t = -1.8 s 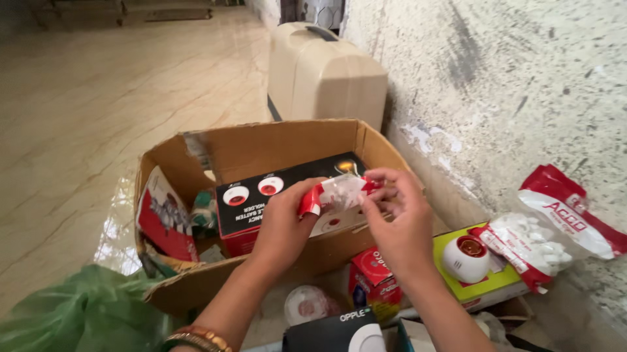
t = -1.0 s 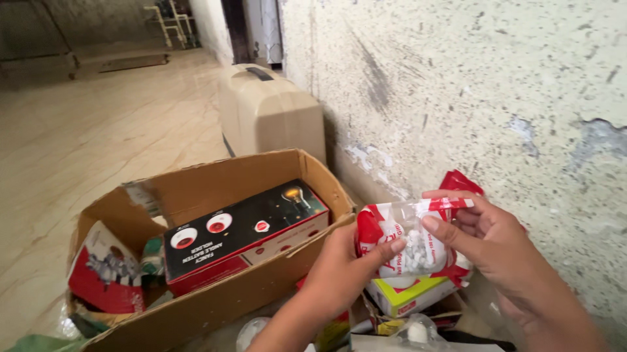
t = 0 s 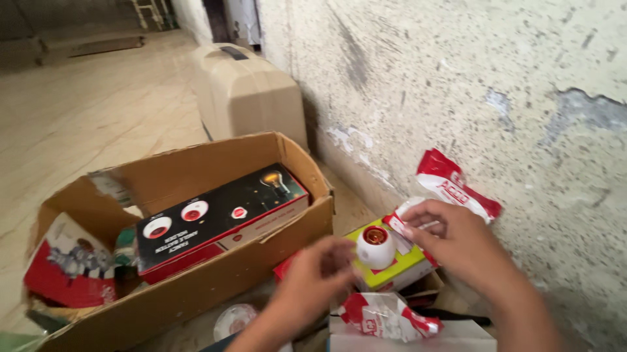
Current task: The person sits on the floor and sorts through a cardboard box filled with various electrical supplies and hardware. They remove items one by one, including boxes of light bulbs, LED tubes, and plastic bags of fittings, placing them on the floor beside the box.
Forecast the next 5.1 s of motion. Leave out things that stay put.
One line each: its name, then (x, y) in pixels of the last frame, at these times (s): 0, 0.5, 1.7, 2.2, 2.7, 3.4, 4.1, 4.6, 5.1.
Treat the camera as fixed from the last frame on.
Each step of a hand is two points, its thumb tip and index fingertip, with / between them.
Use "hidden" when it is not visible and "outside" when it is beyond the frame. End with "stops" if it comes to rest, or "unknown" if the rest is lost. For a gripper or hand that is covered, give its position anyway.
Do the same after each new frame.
left hand: (356, 273)/(353, 249) (183, 215)/(182, 208) (190, 296)/(175, 276) (188, 298)/(170, 278) (182, 294)/(175, 281) (183, 296)/(193, 286) (196, 299)/(198, 274) (188, 295)/(199, 272) (185, 285)/(194, 273)
right hand: (404, 232)/(405, 226) (235, 255)/(234, 239) (244, 288)/(235, 272) (247, 261)/(254, 239) (248, 271)/(248, 255) (271, 255)/(274, 241) (287, 225)/(292, 232) (286, 225)/(291, 233) (281, 220)/(286, 219)

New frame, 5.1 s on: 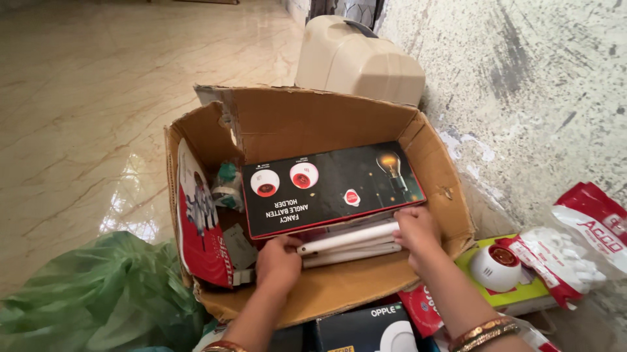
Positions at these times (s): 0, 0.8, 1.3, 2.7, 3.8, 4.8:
white tube with end holes: (349, 238) (355, 204) (462, 212) (496, 318) (409, 304) (409, 304)
left hand: (291, 254)/(298, 244) (285, 199)/(292, 200) (366, 215)/(376, 205) (430, 267)/(429, 258) (290, 239)/(297, 216) (281, 248)/(283, 241)
right hand: (396, 215)/(397, 215) (409, 204)/(411, 192) (561, 206)/(546, 202) (566, 315)/(569, 334) (344, 203)/(346, 203) (367, 226)/(369, 228)

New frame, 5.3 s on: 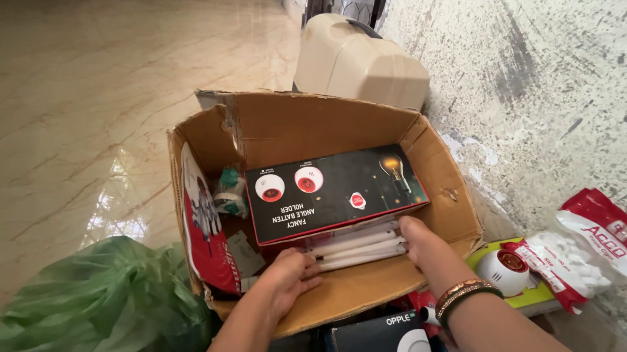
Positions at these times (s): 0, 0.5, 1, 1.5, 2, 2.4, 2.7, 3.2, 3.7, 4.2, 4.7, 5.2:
white tube with end holes: (359, 250) (353, 251) (323, 229) (323, 243) (392, 194) (470, 276) (456, 289) (440, 299) (440, 304) (427, 302) stops
left hand: (311, 260)/(311, 251) (308, 261)/(302, 247) (275, 221)/(279, 218) (284, 230)/(284, 222) (353, 218)/(350, 192) (456, 318)/(446, 278) (448, 322)/(441, 286) (435, 309)/(418, 276) (427, 316)/(406, 283) (372, 240)/(378, 227) (258, 215)/(258, 196) (260, 254)/(264, 228)
right hand: (397, 223)/(387, 226) (396, 225)/(390, 233) (374, 229)/(381, 232) (371, 274)/(376, 255) (487, 202)/(480, 180) (574, 264)/(560, 268) (558, 280)/(553, 289) (526, 307)/(526, 328) (522, 303)/(538, 333) (492, 285)/(490, 281) (401, 209)/(395, 204) (345, 246)/(339, 237)

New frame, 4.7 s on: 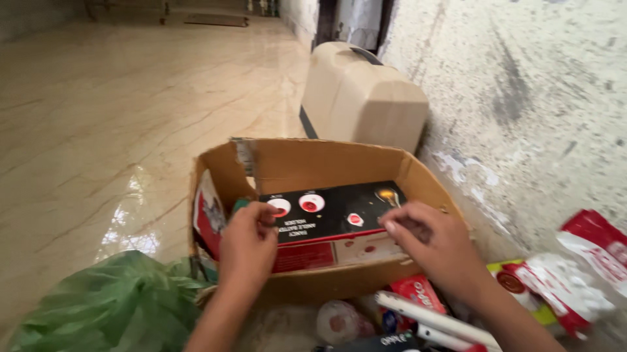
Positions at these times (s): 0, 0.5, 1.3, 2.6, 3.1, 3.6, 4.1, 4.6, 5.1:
left hand: (272, 230)/(273, 214) (273, 264)/(277, 242) (313, 292)/(311, 284) (318, 296)/(314, 285) (317, 302)/(309, 280) (315, 299)/(312, 280) (315, 299)/(309, 275) (317, 297)/(310, 275) (319, 294)/(315, 275)
right hand: (391, 226)/(387, 222) (349, 262)/(345, 253) (358, 297)/(342, 276) (365, 278)/(357, 264) (386, 253)/(394, 252) (382, 249)/(388, 260) (390, 258)/(393, 266) (386, 256)/(388, 263) (387, 253)/(390, 262)

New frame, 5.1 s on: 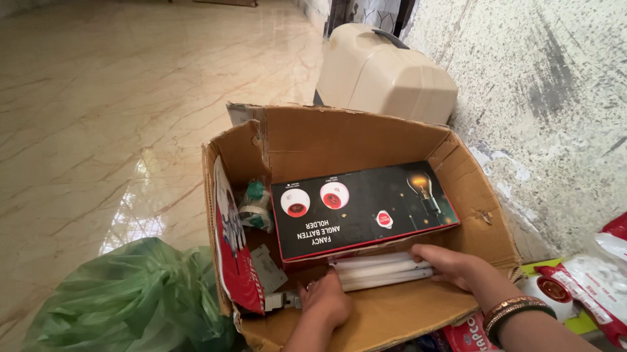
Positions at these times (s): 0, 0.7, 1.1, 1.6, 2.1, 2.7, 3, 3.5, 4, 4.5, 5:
bunch of white tubes: (380, 271) (382, 266) (388, 262) (382, 263) (386, 259) (406, 227) (426, 248) (435, 252) (466, 237) (595, 266) outside
left hand: (341, 299)/(333, 276) (340, 295)/(331, 274) (338, 286)/(332, 262) (356, 296)/(334, 262) (367, 284)/(361, 263) (383, 253)/(383, 237) (397, 263)/(402, 244) (408, 264)/(404, 247) (427, 262)/(411, 221) (479, 306)/(489, 240) outside/(617, 315)
right hand: (412, 252)/(413, 262) (420, 260)/(421, 245) (431, 259)/(432, 243) (415, 265)/(418, 249) (410, 263)/(416, 227) (390, 261)/(410, 224) (390, 263)/(396, 234) (398, 266)/(404, 241) (433, 244)/(442, 223) (536, 252)/(518, 235) outside

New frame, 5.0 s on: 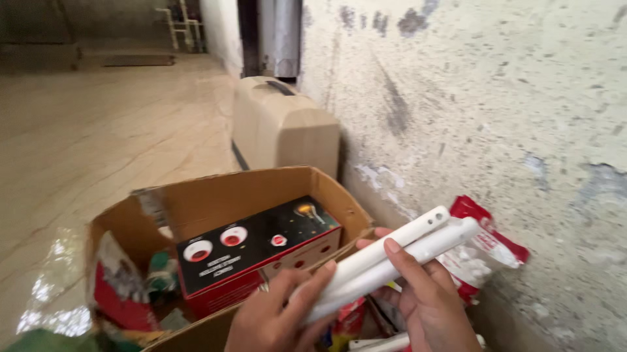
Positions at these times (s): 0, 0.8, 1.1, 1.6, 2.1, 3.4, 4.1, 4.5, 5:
bunch of white tubes: (382, 264) (432, 330) (429, 339) (421, 332) (396, 342) hidden hidden hidden hidden
green and white plastic packet: (162, 276) (162, 276) (162, 276) (162, 276) (162, 276) (162, 276) (162, 276) (151, 269) (134, 259)
left hand: (328, 321)/(328, 268) outside/(395, 316) outside/(388, 336) outside/(382, 325) (298, 303)/(300, 263) (134, 270)/(132, 260) (94, 281)/(122, 286) (103, 282)/(119, 262) (112, 275)/(134, 275)
right hand: (396, 243)/(383, 236) (470, 319)/(484, 295) (496, 308)/(481, 310) (472, 293)/(465, 293) (447, 275)/(460, 260) (196, 313)/(208, 309) (148, 287)/(145, 279) (156, 294)/(153, 279) (125, 276)/(122, 251)

